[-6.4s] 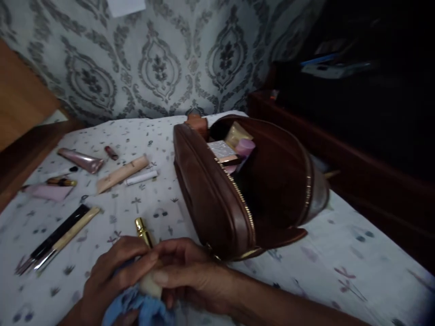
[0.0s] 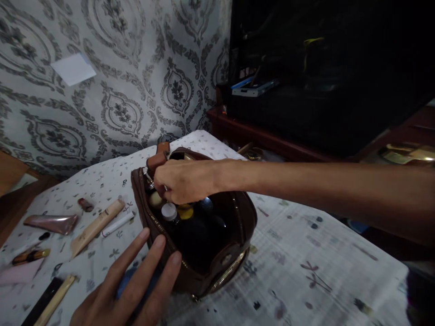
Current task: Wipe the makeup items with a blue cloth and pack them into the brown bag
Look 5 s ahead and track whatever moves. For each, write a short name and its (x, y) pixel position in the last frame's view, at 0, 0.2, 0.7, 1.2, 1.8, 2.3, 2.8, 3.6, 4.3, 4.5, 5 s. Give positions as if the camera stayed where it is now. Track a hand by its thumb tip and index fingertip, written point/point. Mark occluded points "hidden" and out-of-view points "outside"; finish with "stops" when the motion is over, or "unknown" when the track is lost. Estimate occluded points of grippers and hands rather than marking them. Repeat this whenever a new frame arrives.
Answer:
blue cloth: (129, 283) (129, 291) (128, 287) (132, 291) (132, 289) (134, 287) (125, 228) (128, 200) (148, 222) (136, 228) (133, 229)
glittery square compact: hidden hidden hidden (170, 179) (172, 187) (171, 188) (172, 189) (167, 194) (166, 194) (165, 194) (171, 187)
left hand: (145, 282)/(180, 257) (146, 291)/(176, 257) (137, 287)/(177, 259) (148, 293)/(176, 258) (159, 299)/(175, 260) (167, 299)/(174, 259) (128, 191)/(140, 180) (149, 167)/(148, 169) (157, 208)/(167, 205) (142, 213)/(156, 205) (140, 216)/(154, 207)
right hand: (168, 195)/(169, 201) (176, 217)/(170, 215) (173, 214)/(165, 215) (174, 216)/(168, 218) (189, 202)/(175, 183) (189, 199)/(180, 186) (190, 200)/(177, 187) (186, 198)/(183, 196) unknown

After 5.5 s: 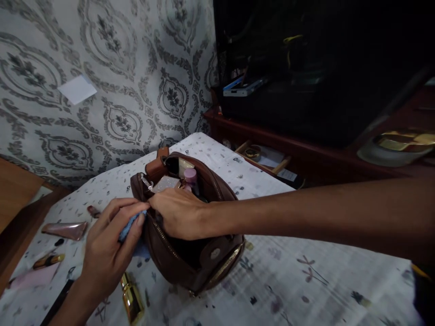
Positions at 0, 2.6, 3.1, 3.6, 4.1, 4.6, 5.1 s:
blue cloth: (130, 226) hidden (127, 213) (130, 211) (128, 285) (116, 296) outside
glittery square compact: (167, 184) (156, 197) (158, 195) (160, 193) (163, 197) (160, 198) (143, 218)
right hand: (167, 223)/(158, 220) (173, 207)/(172, 203) unknown

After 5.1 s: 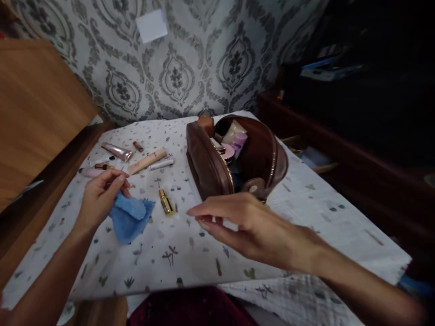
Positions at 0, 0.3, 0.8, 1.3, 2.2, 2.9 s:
blue cloth: (130, 217) (139, 219) (145, 209) (143, 213) (139, 217) (138, 215)
shiny gold bottle: (166, 203) (166, 203) (164, 200) (161, 210) (155, 208) (156, 209)
left hand: (129, 174)/(128, 179) (152, 206)/(154, 191) (153, 190)/(158, 183) (158, 191)/(152, 199) (148, 188)/(146, 198) (145, 188)/(149, 191)
right hand: (202, 222)/(185, 220) (165, 209)/(168, 204) (162, 206)/(159, 203) (157, 211)/(157, 211) (148, 213)/(158, 213) (152, 203)/(154, 207)

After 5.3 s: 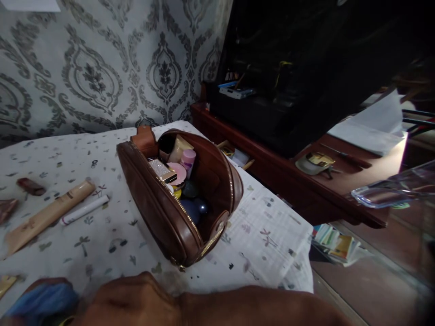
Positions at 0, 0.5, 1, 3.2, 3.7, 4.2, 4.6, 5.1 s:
blue cloth: hidden hidden outside hidden (202, 296) (200, 297) (198, 294) (198, 291)

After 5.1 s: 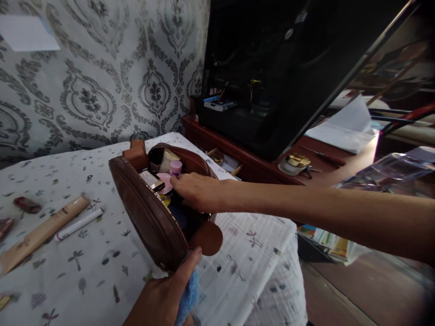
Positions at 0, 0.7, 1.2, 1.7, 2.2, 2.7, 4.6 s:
blue cloth: (188, 295) (189, 297) (189, 296) (189, 296) (188, 296) (187, 299) outside
left hand: (186, 305)/(197, 253) (187, 304)/(198, 254) (191, 301)/(198, 257) (196, 302)/(197, 277) (183, 305)/(197, 250) (177, 304)/(194, 247) outside
right hand: (186, 200)/(175, 192) (189, 232)/(193, 214) (192, 205)/(185, 208) (187, 205)/(172, 205) (181, 203)/(170, 202) (214, 203)/(246, 228) outside

